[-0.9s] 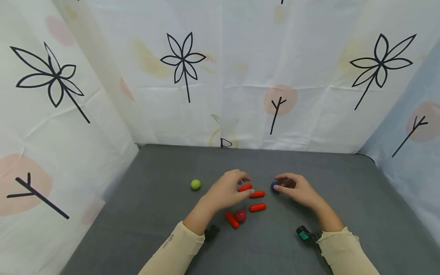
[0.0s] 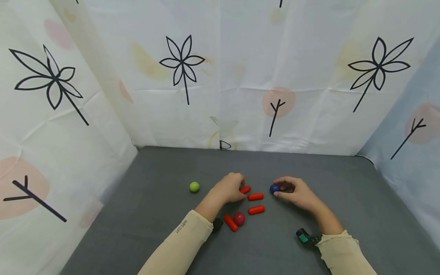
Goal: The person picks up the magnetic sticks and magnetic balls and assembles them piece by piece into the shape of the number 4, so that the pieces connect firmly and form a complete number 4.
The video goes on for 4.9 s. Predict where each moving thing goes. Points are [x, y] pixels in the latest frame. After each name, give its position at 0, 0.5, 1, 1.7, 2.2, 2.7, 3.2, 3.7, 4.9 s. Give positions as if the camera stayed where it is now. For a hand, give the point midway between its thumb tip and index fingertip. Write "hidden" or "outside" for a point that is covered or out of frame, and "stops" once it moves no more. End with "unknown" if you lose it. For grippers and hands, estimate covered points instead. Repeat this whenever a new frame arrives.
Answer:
red magnetic stick: [245, 190] [245, 190] [245, 189] [244, 188] [247, 187] [250, 188] stops
blue magnetic ball: [274, 189] [274, 189] [274, 188] [274, 188] [271, 183] [266, 183] stops
left hand: [245, 193] [243, 193] [243, 193] [241, 191] [245, 190] [248, 191] [248, 192] [249, 193] [237, 187]
right hand: [275, 189] [275, 189] [274, 188] [274, 188] [272, 184] [267, 184] stops

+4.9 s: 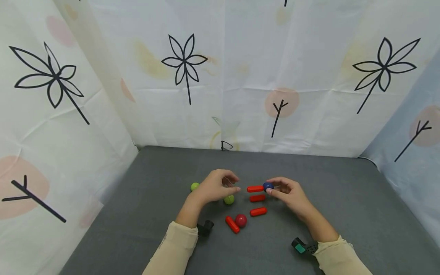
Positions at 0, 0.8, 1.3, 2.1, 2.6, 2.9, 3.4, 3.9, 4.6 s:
green magnetic ball: [229, 199] [229, 198] [230, 197] [235, 194] [239, 191] stops
left hand: [239, 188] [231, 201] [232, 202] [238, 197] [243, 195] [245, 195] [245, 194] stops

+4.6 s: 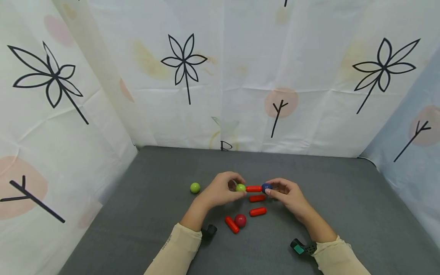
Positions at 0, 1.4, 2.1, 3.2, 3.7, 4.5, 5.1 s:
red magnetic stick: [254, 189] [250, 190] [248, 186] [238, 171] [227, 178] [201, 203] [193, 213]
blue magnetic ball: [267, 188] [261, 186] [258, 181] [244, 161] [231, 166] [202, 190] [192, 200]
green magnetic ball: [241, 189] [236, 193] [234, 191] [233, 185] [224, 194] [200, 222] [194, 233]
red magnetic stick: [257, 199] [257, 199] [257, 199] [257, 198] [257, 198] [237, 198] [210, 226]
left hand: [246, 191] [248, 196] [246, 192] [238, 177] [227, 185] [200, 210] [193, 221]
right hand: [266, 189] [263, 187] [263, 189] [258, 199] [257, 201] [238, 202] [210, 229]

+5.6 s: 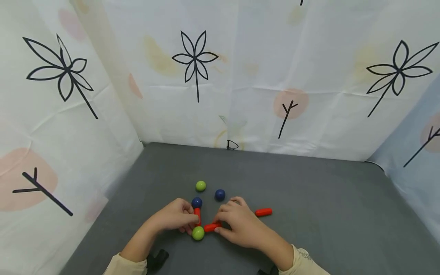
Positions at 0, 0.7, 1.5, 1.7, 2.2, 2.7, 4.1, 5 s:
red magnetic stick: [198, 215] [200, 213] [201, 212] [201, 212] [200, 212] [199, 212] [193, 210] [190, 208]
blue magnetic ball: [197, 202] [199, 201] [201, 200] [200, 200] [200, 200] [200, 200] [194, 197] [191, 196]
green magnetic ball: [198, 233] [199, 230] [199, 228] [199, 228] [199, 229] [198, 229] [191, 226] [187, 224]
red magnetic stick: [213, 227] [214, 229] [213, 230] [213, 229] [212, 229] [213, 229] [206, 226] [202, 224]
blue magnetic ball: [220, 195] [220, 195] [220, 195] [220, 195] [220, 195] [220, 195] [217, 214] [215, 222]
left hand: [196, 223] [199, 222] [199, 219] [199, 219] [198, 220] [197, 219] [191, 216] [187, 214]
right hand: [213, 230] [214, 234] [214, 235] [214, 234] [213, 233] [219, 207] [214, 217] [211, 225]

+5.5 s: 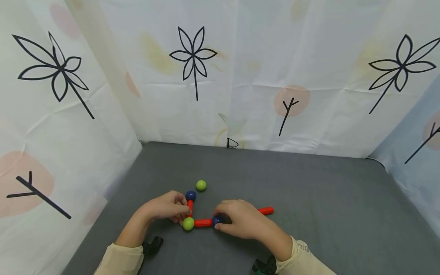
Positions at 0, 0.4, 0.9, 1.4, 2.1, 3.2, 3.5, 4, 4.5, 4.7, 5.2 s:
red magnetic stick: [265, 211] [265, 211] [265, 211] [262, 212] [258, 206] [224, 199] [220, 202] [219, 206] stops
right hand: [212, 225] [217, 221] [244, 206] [257, 215] [255, 209] [221, 196] [217, 199] [217, 203] [217, 204] [217, 205] [230, 212]

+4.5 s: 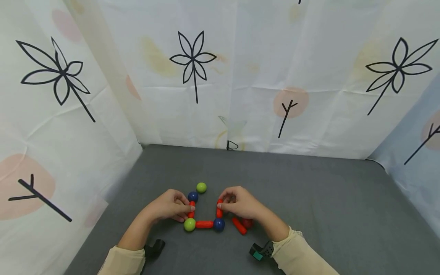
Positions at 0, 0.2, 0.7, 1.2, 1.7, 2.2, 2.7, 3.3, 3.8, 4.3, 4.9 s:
red magnetic ball: [247, 223] [247, 223] [247, 223] [251, 226] [252, 226] [246, 215] [235, 203] [226, 202] [219, 199] [220, 196] [223, 202]
right hand: [217, 206] [217, 207] [231, 214] [246, 223] [247, 226] [243, 216] [232, 204] [223, 200] [216, 199] [216, 197] [218, 205]

